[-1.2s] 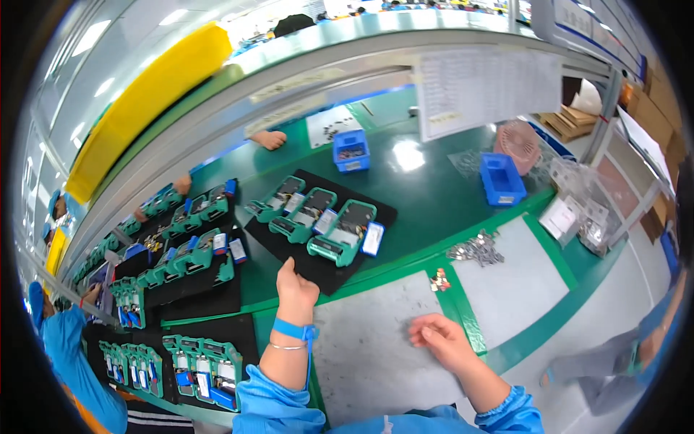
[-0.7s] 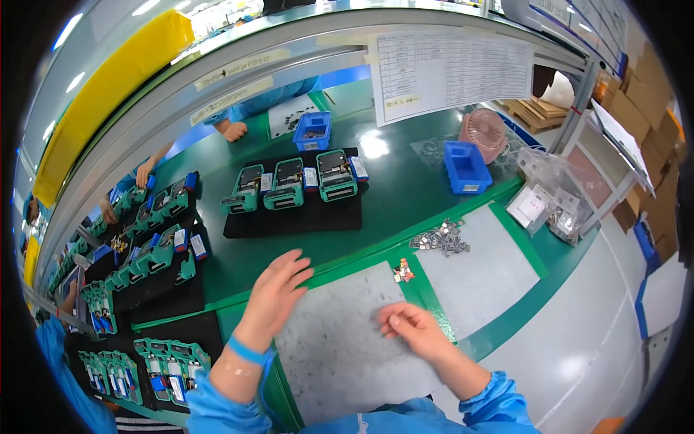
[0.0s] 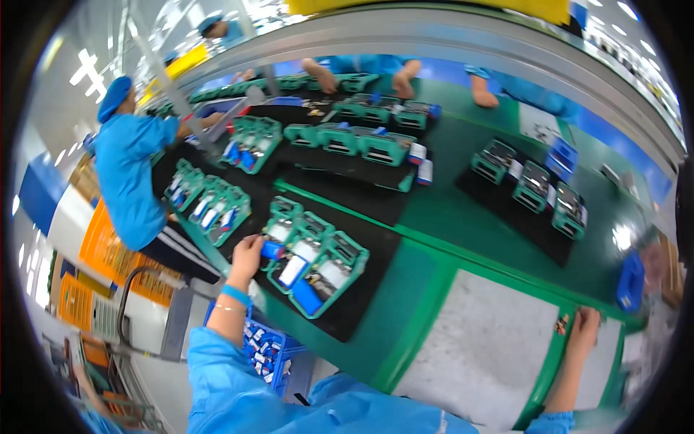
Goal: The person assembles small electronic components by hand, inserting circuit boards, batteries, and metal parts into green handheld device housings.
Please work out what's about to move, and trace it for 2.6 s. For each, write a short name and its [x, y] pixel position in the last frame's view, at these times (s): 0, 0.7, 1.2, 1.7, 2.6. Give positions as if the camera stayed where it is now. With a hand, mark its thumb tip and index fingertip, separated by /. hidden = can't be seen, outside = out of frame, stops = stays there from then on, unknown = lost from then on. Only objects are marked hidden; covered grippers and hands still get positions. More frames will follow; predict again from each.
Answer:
black foam tray with three green housings: [318, 266] [319, 260] [333, 270] [386, 296] [459, 335]
blue battery pack: [271, 251] [277, 243] [290, 257] [349, 295] [422, 349]
left hand: [262, 236]/[260, 234] [277, 225]/[260, 228] [288, 232]/[271, 229] [325, 270]/[309, 254] [413, 368]/[427, 332]
right hand: [582, 317]/[583, 315] [580, 349]/[581, 349] [579, 358]/[579, 358] [572, 364]/[573, 363] [489, 360]/[487, 350]

